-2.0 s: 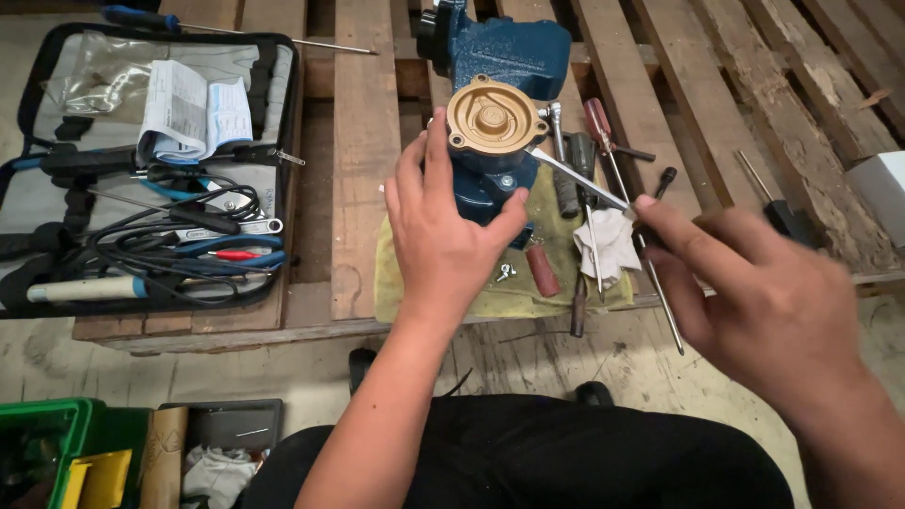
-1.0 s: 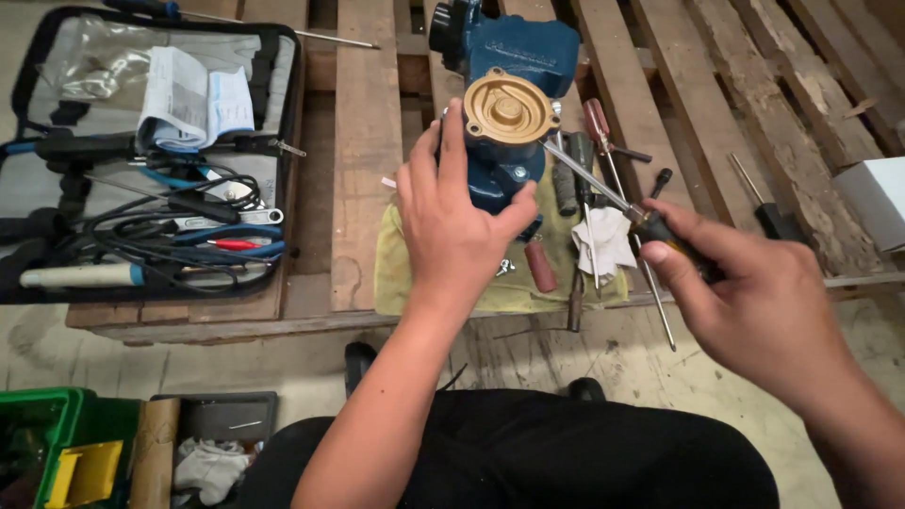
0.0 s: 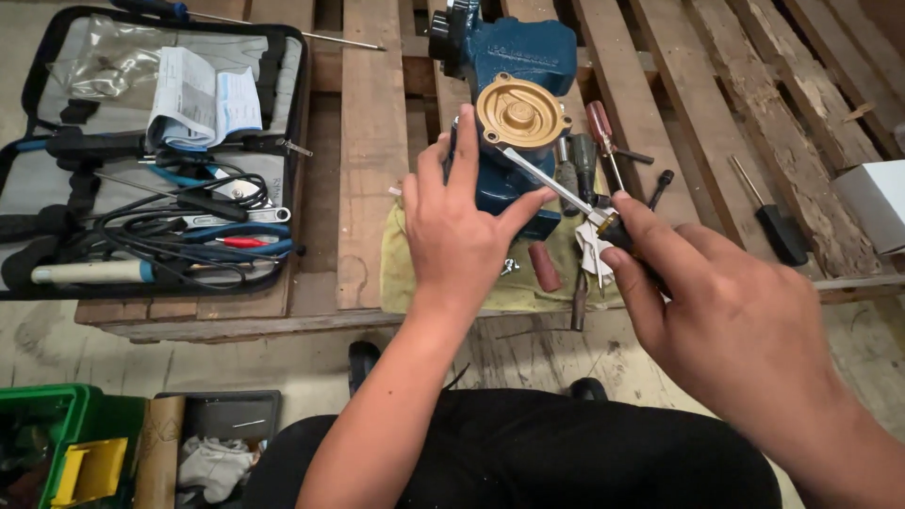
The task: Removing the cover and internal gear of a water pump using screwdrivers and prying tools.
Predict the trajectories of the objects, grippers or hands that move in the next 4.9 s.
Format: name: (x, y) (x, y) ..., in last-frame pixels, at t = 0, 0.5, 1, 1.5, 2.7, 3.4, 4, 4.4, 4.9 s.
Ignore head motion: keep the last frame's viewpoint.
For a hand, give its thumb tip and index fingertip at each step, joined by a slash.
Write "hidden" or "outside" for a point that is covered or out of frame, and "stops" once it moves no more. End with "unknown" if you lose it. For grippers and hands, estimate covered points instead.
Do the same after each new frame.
round brass pump cover: (520, 113) (524, 106) (520, 109) (526, 112) (519, 113) (506, 103) (504, 103) (496, 103) (503, 102)
flathead screwdriver with black and yellow handle: (600, 221) (597, 220) (590, 230) (600, 226) (634, 225) (662, 198) (653, 192) (618, 211) (652, 201)
left hand: (551, 192)/(467, 110) (550, 185)/(472, 111) (546, 192)/(468, 113) (553, 195)/(473, 113) (531, 204)/(467, 105) (500, 204)/(462, 90) (535, 173)/(440, 94) (529, 170)/(449, 90) (529, 174)/(460, 84)
right hand: (612, 260)/(621, 199) (614, 263)/(614, 210) (599, 270)/(609, 208) (611, 262)/(612, 214) (652, 259)/(648, 218) (672, 231)/(668, 181) (671, 220)/(662, 174) (626, 243)/(622, 209) (661, 233)/(651, 189)

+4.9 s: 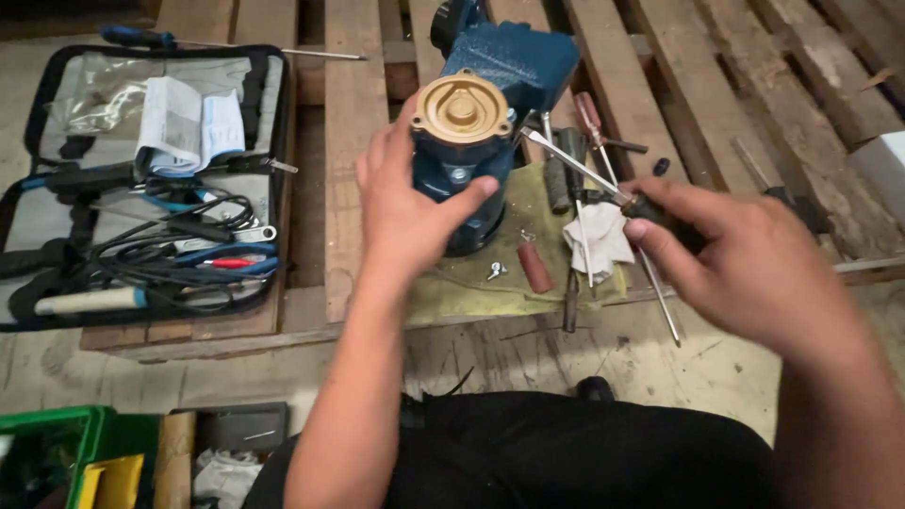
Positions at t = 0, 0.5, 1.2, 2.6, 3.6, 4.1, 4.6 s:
blue water pump: (488, 99) (494, 111) (493, 111) (501, 118) stops
round brass pump cover: (461, 109) (455, 108) (456, 110) (454, 74) stops
flathead screwdriver with black and yellow handle: (622, 198) (619, 161) (598, 185) (598, 135) (577, 165) (570, 155) (561, 180)
left hand: (492, 179)/(418, 94) (468, 184)/(428, 89) (471, 184)/(428, 91) (422, 139)/(405, 82) (485, 164)/(415, 93) (483, 166)/(412, 95) (478, 167)/(413, 98)
right hand: (631, 231)/(622, 185) (634, 190)/(617, 148) (609, 209)/(594, 175) (623, 165)/(595, 119) (591, 205)/(573, 154) (589, 198)/(572, 144) (573, 204)/(554, 156)

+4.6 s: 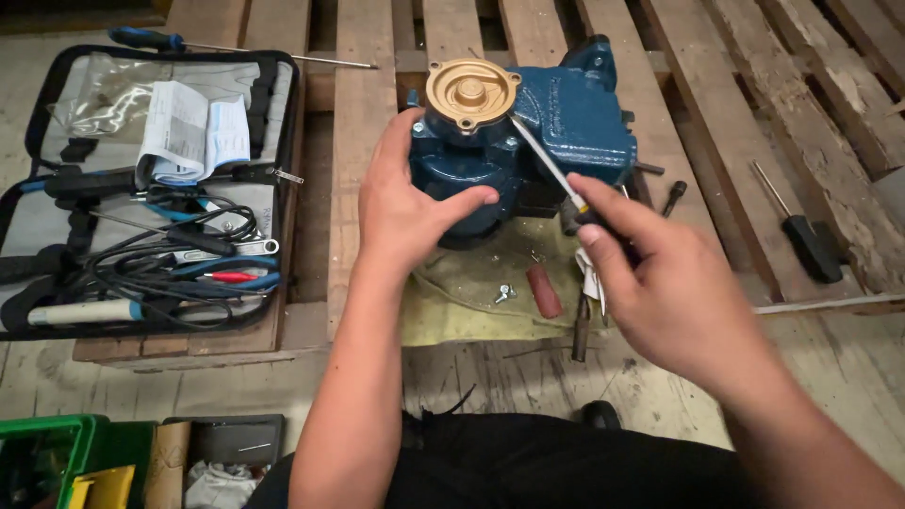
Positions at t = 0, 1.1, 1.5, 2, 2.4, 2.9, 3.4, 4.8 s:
blue water pump: (515, 136) (517, 135) (526, 141) (529, 130) (529, 129) (530, 125) (522, 129) (558, 133)
round brass pump cover: (471, 92) (474, 88) (483, 94) (484, 105) (489, 108) (496, 109) (494, 119) (508, 113)
flathead screwdriver with black and yellow handle: (581, 208) (588, 212) (601, 212) (581, 236) (597, 249) (566, 233) (518, 237) (710, 274)
left hand: (492, 188)/(426, 113) (497, 189)/(428, 114) (487, 186)/(433, 116) (508, 191)/(433, 140) (524, 201)/(442, 148) (529, 203)/(449, 151) (514, 222)/(455, 162) (530, 158)/(520, 88)
right hand: (594, 235)/(574, 181) (593, 240)/(571, 189) (612, 249)/(593, 188) (593, 265)/(573, 210) (595, 270)/(574, 217) (579, 271)/(564, 207) (525, 260)/(512, 212) (720, 311)/(714, 260)

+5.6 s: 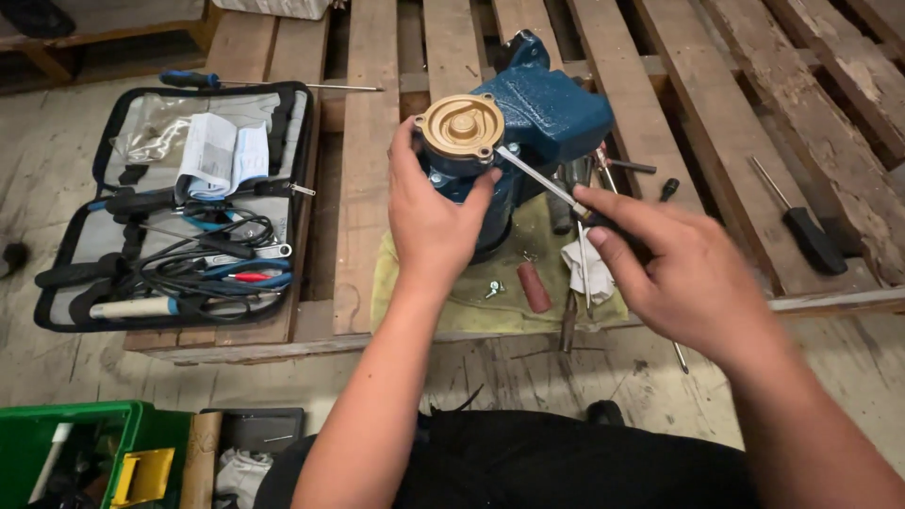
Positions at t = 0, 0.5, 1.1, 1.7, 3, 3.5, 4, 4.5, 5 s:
blue water pump: (506, 141) (508, 141) (507, 137) (511, 138) (511, 134) (514, 133) (516, 132) stops
flathead screwdriver with black and yellow handle: (583, 212) (576, 219) (554, 228) (569, 230) (502, 225) (479, 224) (494, 241) (492, 221) (478, 222)
left hand: (491, 172)/(411, 121) (498, 177)/(417, 121) (497, 178)/(416, 125) (494, 172)/(420, 126) (494, 174)/(419, 132) stops
right hand: (593, 243)/(576, 196) (582, 240)/(565, 203) (573, 246)/(554, 213) (577, 261)/(564, 214) (507, 260)/(508, 201) (470, 249)/(479, 190) (497, 271)/(498, 216) (496, 259)/(503, 197) (482, 257)/(482, 205)

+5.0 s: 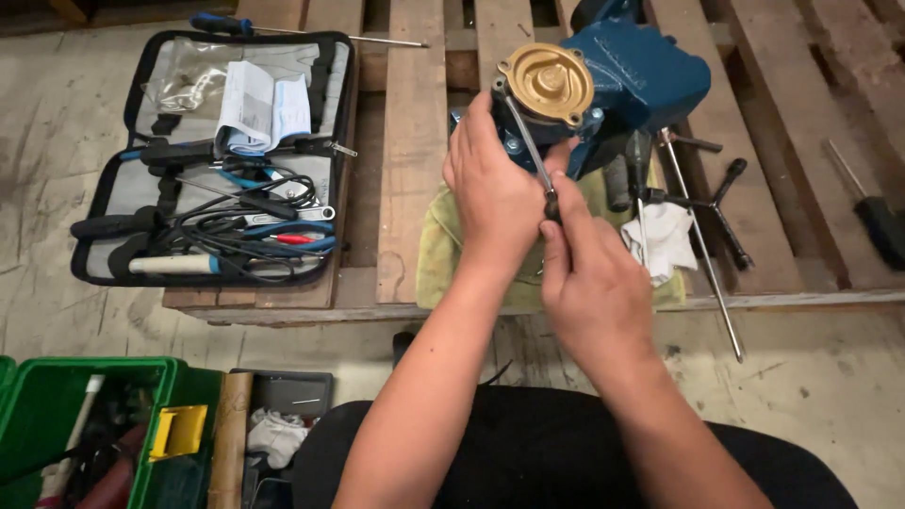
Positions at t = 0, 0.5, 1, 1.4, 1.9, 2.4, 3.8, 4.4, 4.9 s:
blue water pump: (594, 96) (593, 101) (583, 116) stops
round brass pump cover: (549, 81) (555, 81) (541, 18) (560, 162) (379, 165) (416, 202) (408, 204) stops
flathead screwdriver with black and yellow handle: (550, 192) (699, 220) (892, 217) (902, 218) (815, 207) (755, 220) (695, 207) (683, 218) (683, 218)
left hand: (570, 144)/(489, 94) (616, 139)/(505, 35) (573, 11)/outside (483, 118)/(597, 141) (360, 181)/(355, 124) (439, 220)/(409, 177) (555, 276)/(553, 279) (535, 279)/(542, 282) (400, 251)/(410, 245)
right hand: (551, 231)/(557, 174) (705, 265)/(700, 201) (888, 244)/(884, 192) (896, 243)/(893, 193) (808, 229)/(820, 182) (751, 255)/(761, 213) (693, 220)/(702, 199) (708, 218)/(704, 203) (718, 214)/(713, 199)

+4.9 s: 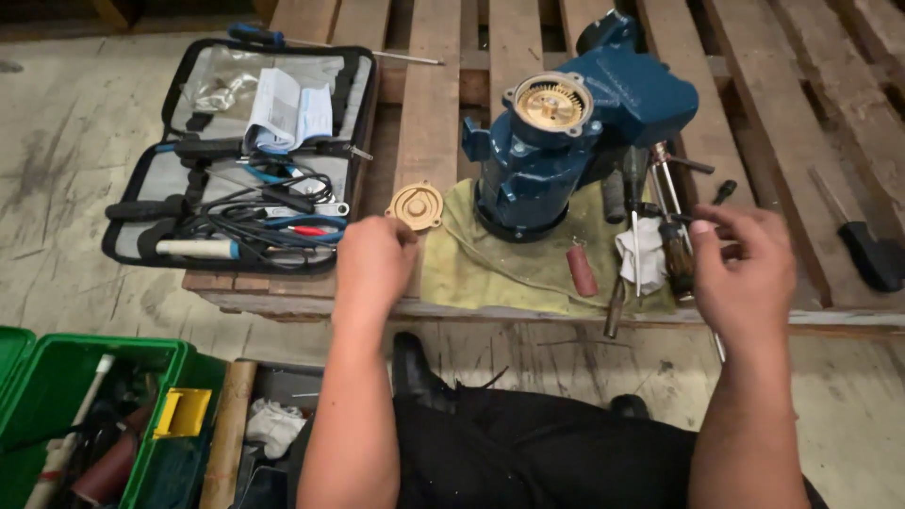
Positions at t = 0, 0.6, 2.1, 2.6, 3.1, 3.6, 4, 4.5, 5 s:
blue water pump: (583, 130) (567, 125) (575, 128) (556, 127) (575, 123) (577, 125) (565, 122) (571, 120) (580, 123)
brass impeller gear: (552, 106) (546, 105) (573, 203) (557, 210) stops
left hand: (406, 247)/(416, 242) (416, 233)/(396, 215) (575, 255)/(533, 154) (592, 263)/(499, 131) (591, 258)/(503, 129) (587, 254)/(506, 135) (589, 252)/(499, 130) (584, 252)/(501, 132) (593, 253)/(507, 135)
right hand: (702, 224)/(698, 210) (674, 49)/(661, 83) (640, 7)/(625, 11) (606, 9)/(583, 37) (560, 226)/(562, 196) (549, 217)/(581, 210) (546, 212)/(574, 205) (554, 212)/(571, 199) (562, 221)/(573, 189)

